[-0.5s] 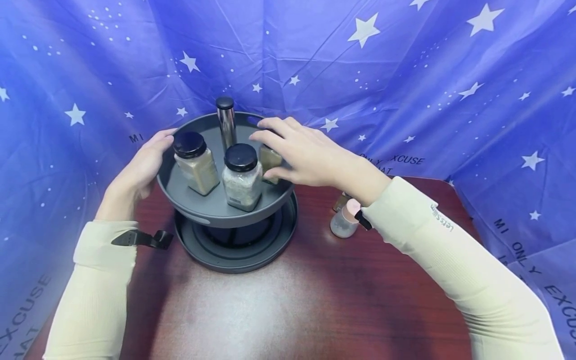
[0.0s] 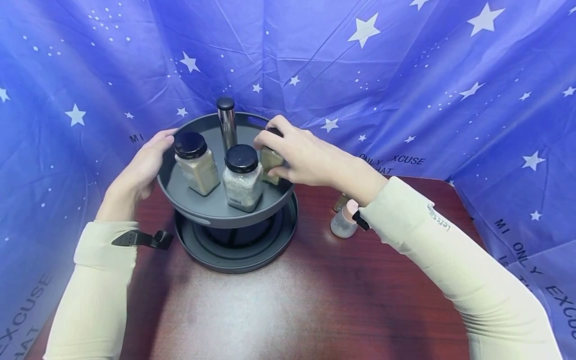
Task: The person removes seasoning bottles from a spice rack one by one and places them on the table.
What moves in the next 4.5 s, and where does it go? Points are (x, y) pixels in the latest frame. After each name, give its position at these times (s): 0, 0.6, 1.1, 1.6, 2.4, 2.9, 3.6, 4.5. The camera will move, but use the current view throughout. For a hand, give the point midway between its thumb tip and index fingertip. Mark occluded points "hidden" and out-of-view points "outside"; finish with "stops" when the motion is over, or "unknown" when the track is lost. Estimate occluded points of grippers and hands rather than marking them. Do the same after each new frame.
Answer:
small square jar of tan powder with black lid: (272, 160) (276, 162) (280, 162) (288, 158) (305, 153) (323, 161) (352, 166) (386, 185)
right hand: (270, 160) (276, 159) (279, 159) (290, 151) (311, 143) (328, 150) (358, 158) (391, 179)

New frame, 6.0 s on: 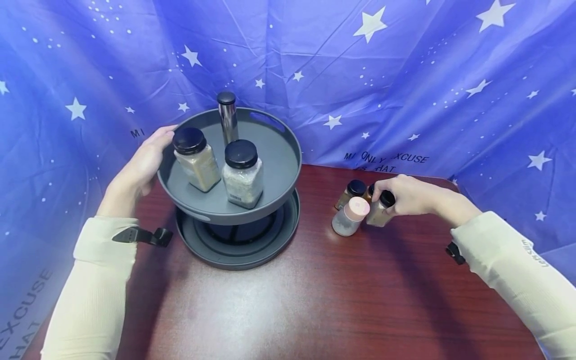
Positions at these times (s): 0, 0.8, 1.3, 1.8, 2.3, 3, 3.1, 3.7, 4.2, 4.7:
small square jar of tan powder with black lid: (382, 209) (376, 218) stops
right hand: (390, 209) (385, 217) (385, 220) (384, 221) (384, 222) (389, 212) (391, 207) (383, 167) (359, 152) (324, 144)

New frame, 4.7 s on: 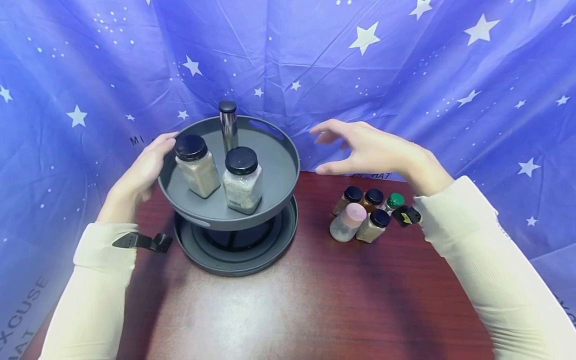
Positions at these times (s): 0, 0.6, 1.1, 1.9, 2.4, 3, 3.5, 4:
square jar of white granules with black lid: (243, 180) (243, 180) (243, 180) (243, 180) (239, 183) (240, 183) (250, 185) (260, 181)
right hand: (322, 151) (281, 162) (256, 168) (228, 175) (233, 184) (234, 181) (245, 177) (255, 171)

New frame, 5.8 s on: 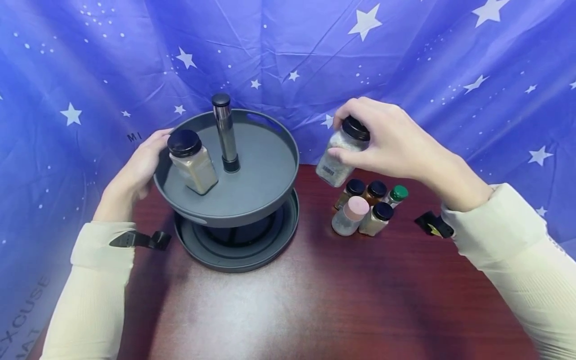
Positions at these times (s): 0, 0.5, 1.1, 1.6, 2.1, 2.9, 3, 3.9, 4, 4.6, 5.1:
square jar of white granules with black lid: (342, 153) (359, 157) (386, 164) (407, 175) (421, 183) (415, 202) (412, 205) (399, 219) stops
right hand: (343, 139) (359, 145) (386, 157) (409, 170) (421, 178) (418, 201) (416, 203) (403, 220) stops

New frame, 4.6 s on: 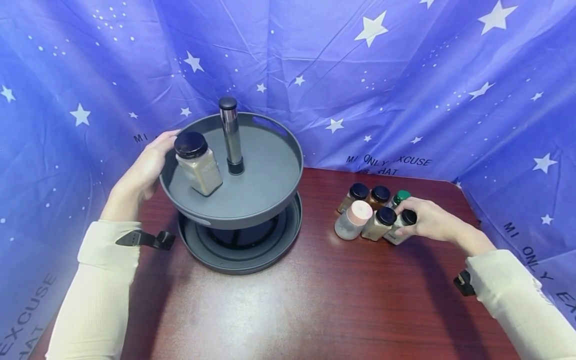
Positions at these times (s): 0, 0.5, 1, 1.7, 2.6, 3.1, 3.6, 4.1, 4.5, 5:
square jar of white granules with black lid: (400, 227) (400, 228) (399, 228) (415, 232) stops
right hand: (404, 227) (402, 227) (403, 226) (413, 204) (366, 159) (335, 157) (293, 168) (247, 186) (214, 183) (195, 179)

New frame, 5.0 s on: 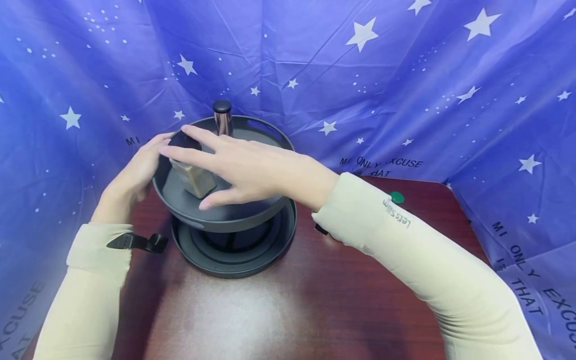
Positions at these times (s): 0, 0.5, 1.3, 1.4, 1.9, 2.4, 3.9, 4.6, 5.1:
square jar of beige powder with black lid: (193, 171) (193, 171) (190, 169) (190, 170) (191, 172) (195, 174) (246, 174) (280, 158) (307, 162)
right hand: (188, 180) (179, 168) (181, 161) (183, 162) (183, 172) (188, 177) (239, 166) (277, 147) (307, 153)

